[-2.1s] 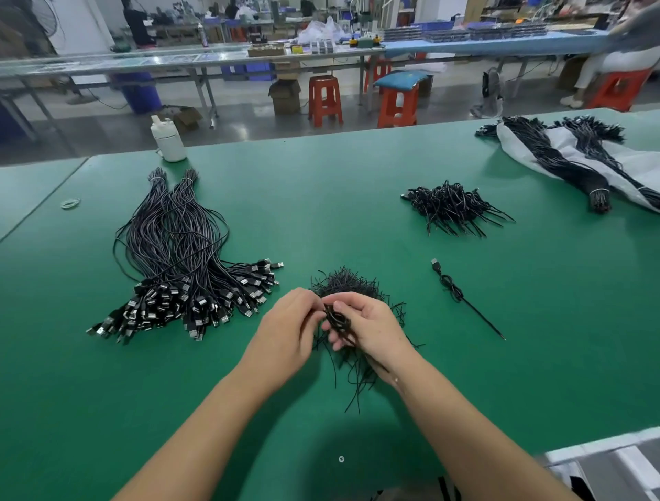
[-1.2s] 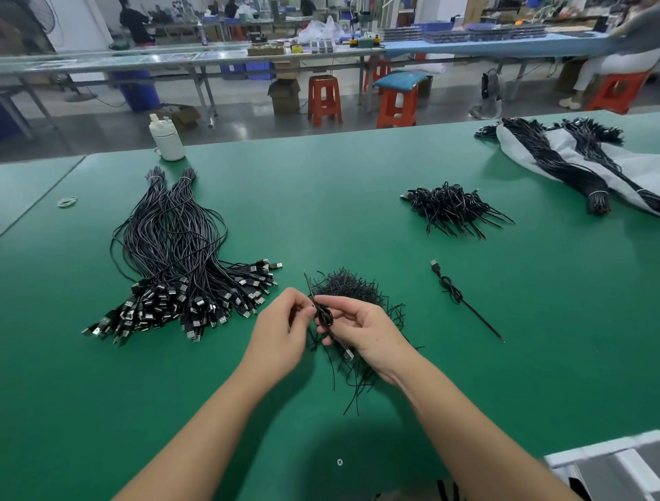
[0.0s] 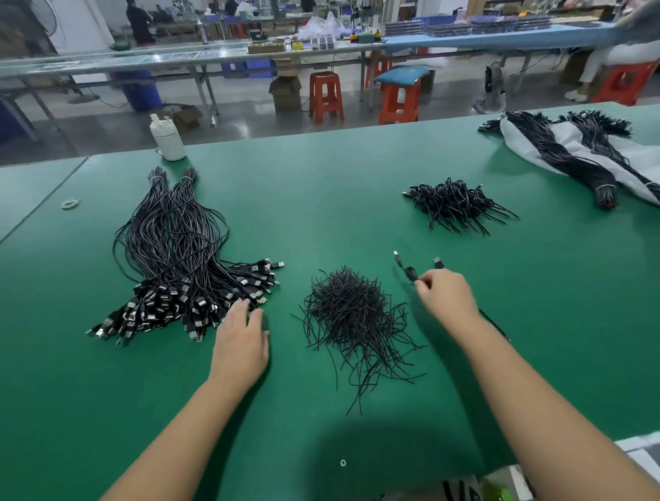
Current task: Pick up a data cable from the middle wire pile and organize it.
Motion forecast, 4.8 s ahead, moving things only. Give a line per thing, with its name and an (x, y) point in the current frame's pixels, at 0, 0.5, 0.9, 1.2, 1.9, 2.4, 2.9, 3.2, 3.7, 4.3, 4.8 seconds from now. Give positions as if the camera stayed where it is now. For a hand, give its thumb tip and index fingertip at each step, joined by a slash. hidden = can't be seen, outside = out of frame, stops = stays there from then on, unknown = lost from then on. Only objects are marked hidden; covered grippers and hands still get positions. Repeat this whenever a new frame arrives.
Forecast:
black USB data cable: (415, 277) (424, 277) (430, 277) (454, 285) stops
black USB data cable: hidden hidden hidden hidden hidden (316, 290) (308, 302) (305, 310) (299, 323) (294, 325) (287, 326)
left hand: (263, 336)/(255, 317) (254, 328)/(253, 325) (243, 307)/(258, 279) (239, 302)/(253, 290) (246, 291)/(255, 289) (297, 270)/(301, 265) (315, 290)/(335, 287) (308, 295)/(338, 292) (304, 303)/(340, 306) (292, 306)/(329, 307) (266, 284)/(305, 280)
right hand: (420, 281)/(419, 287) (415, 295)/(414, 283) (407, 286)/(420, 275) (412, 283)/(431, 276) (412, 292)/(420, 286) (323, 287)/(303, 312) (315, 299)/(308, 327) (309, 308)/(309, 336) (299, 318)/(301, 347) (295, 319)/(303, 346) (294, 329)/(303, 361)

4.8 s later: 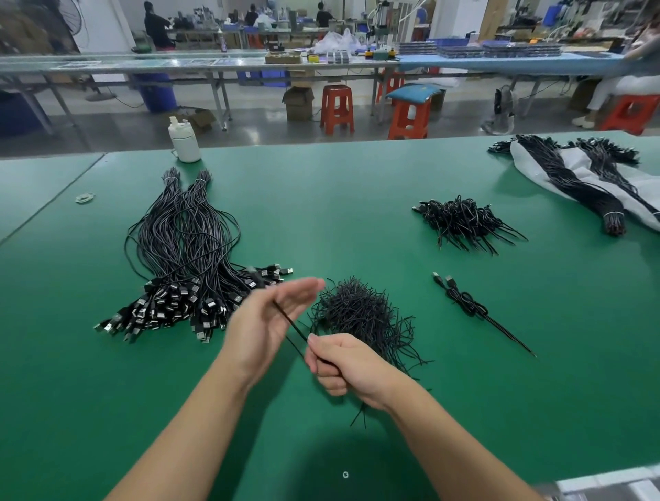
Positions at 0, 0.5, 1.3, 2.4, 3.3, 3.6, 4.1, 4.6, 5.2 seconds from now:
black USB data cable: (300, 333) (327, 405) (321, 338) (305, 317) (315, 321) (316, 322) (318, 322) (328, 315) (318, 323)
left hand: (281, 289)/(320, 288) (307, 342)/(322, 351) (322, 342)/(327, 370) (296, 288)/(322, 294) (321, 295)/(347, 319) (328, 295)/(350, 321) (331, 294)/(351, 322) (325, 308)/(333, 331) (336, 325)/(331, 326)
right hand: (306, 335)/(314, 368) (327, 328)/(331, 351) (330, 325)/(334, 346) (316, 306)/(318, 328) (306, 338)/(313, 314) (301, 342)/(337, 281) (305, 335)/(360, 270) (327, 334)/(330, 318) (332, 334)/(327, 326)

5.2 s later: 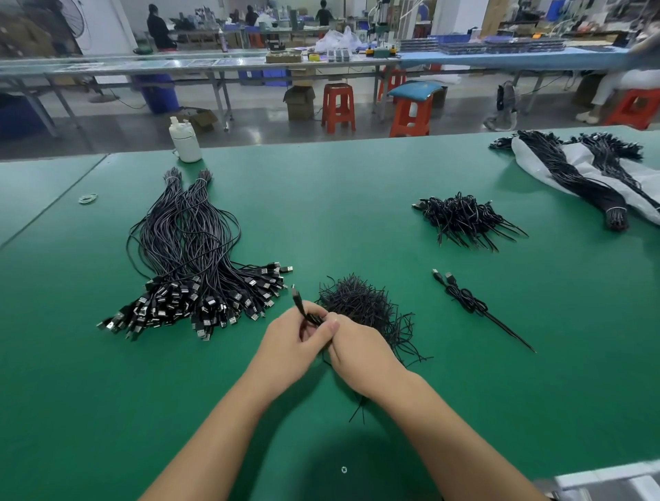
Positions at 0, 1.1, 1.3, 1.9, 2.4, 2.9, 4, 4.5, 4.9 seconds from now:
black USB data cable: (316, 320) (356, 307) (371, 310) (363, 312) (345, 326) (345, 338) (343, 340) (336, 343) (327, 329)
black twist tie: hidden hidden (334, 369) (313, 343) (336, 333) (341, 333) hidden hidden (321, 324)
left hand: (334, 322)/(329, 323) (324, 330)/(325, 327) (331, 364)/(334, 356) (306, 339)/(311, 339) (334, 342)/(339, 337) (329, 331)/(337, 334) (341, 331)/(340, 343) (330, 334)/(331, 337) (318, 325)/(319, 329)
right hand: (330, 331)/(325, 323) (356, 311)/(362, 333) (368, 311)/(375, 333) (363, 314)/(358, 335) (341, 327)/(346, 345) (342, 344)/(345, 348) (334, 340)/(339, 340) (329, 347)/(342, 349) (352, 331)/(329, 310)

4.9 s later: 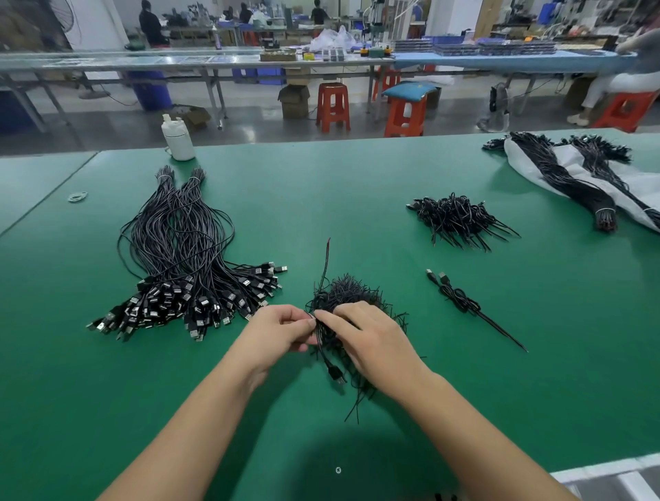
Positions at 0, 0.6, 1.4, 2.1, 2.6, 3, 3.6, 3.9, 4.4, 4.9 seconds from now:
black USB data cable: (321, 329) (334, 314) (335, 320) (336, 325) (340, 321) (382, 299) (430, 292) (435, 299) stops
black twist tie: (315, 323) (326, 311) (327, 314) (327, 318) hidden hidden hidden hidden hidden hidden
left hand: (312, 325)/(313, 329) (322, 313)/(322, 317) (322, 315)/(322, 320) (319, 314)/(320, 319) (310, 321)/(324, 319) (294, 308)/(289, 293) (265, 330)/(262, 317) (266, 330)/(264, 319) (241, 308)/(238, 300) (294, 301)/(293, 311)
right hand: (346, 331)/(323, 310) (334, 309)/(323, 313) (335, 325)/(327, 314) (339, 323)/(323, 313) (336, 301)/(346, 333) (379, 296)/(379, 314) (433, 294)/(447, 295) (409, 303)/(413, 315) (410, 302)/(414, 320) (414, 300)/(418, 322)

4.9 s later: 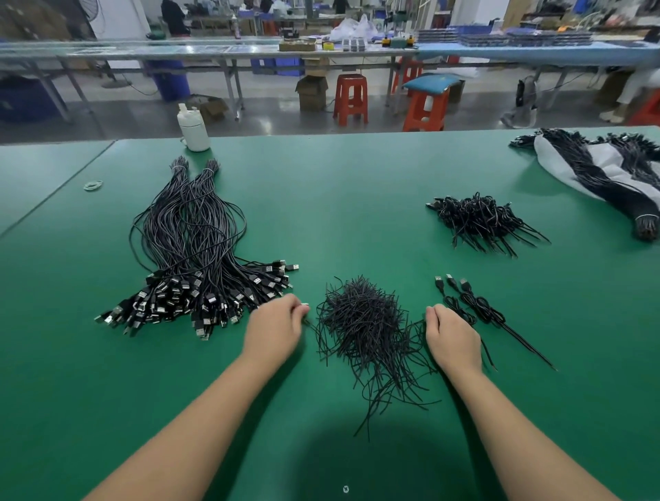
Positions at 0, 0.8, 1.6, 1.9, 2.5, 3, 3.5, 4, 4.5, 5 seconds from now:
black USB data cable: (270, 296) (326, 327) (324, 307) (324, 357) (314, 330) (292, 325) (286, 309) (281, 326) (307, 300) (308, 312)
left hand: (305, 304)/(303, 314) (332, 261)/(338, 276) (308, 255)/(344, 254) (334, 344)/(335, 387) (316, 331)/(330, 351) (256, 258)/(267, 274) (275, 286)/(298, 281) (295, 305)/(309, 328) (301, 298)/(321, 304) (301, 278)/(323, 284)
right hand: (432, 308)/(436, 332) (350, 315)/(342, 326) (336, 319)/(335, 349) (322, 349)/(344, 374) (318, 327)/(324, 352) (329, 322)/(330, 348) (311, 318)/(313, 342) (330, 311)/(328, 330) (322, 303)/(314, 319) (323, 321)/(313, 327)

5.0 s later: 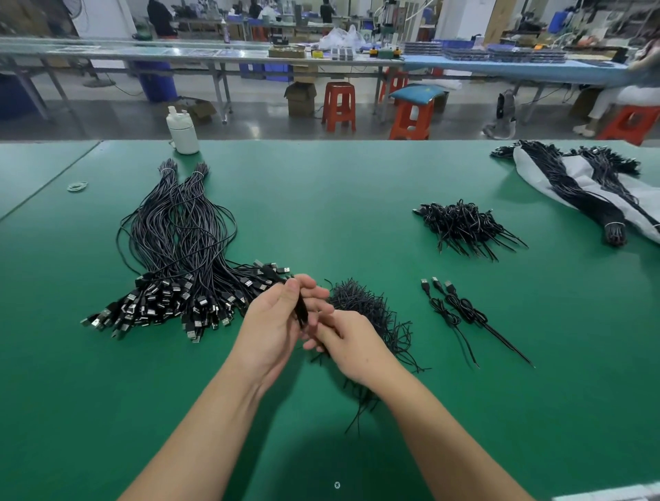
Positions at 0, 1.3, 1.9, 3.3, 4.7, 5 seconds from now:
black USB data cable: (301, 312) (322, 318) (330, 302) (352, 315) (338, 317) (339, 340)
black twist tie: hidden hidden hidden (303, 334) (334, 322) (336, 330)
left hand: (295, 278)/(316, 284) (328, 302)/(321, 324) (342, 311)/(343, 304) (299, 337)/(299, 342) (321, 323)/(323, 326) (328, 323)/(333, 328)
right hand: (316, 321)/(305, 328) (317, 324)/(322, 325) (336, 321)/(320, 307) (349, 318)/(355, 343) (336, 318)/(344, 337) (332, 331)/(332, 340)

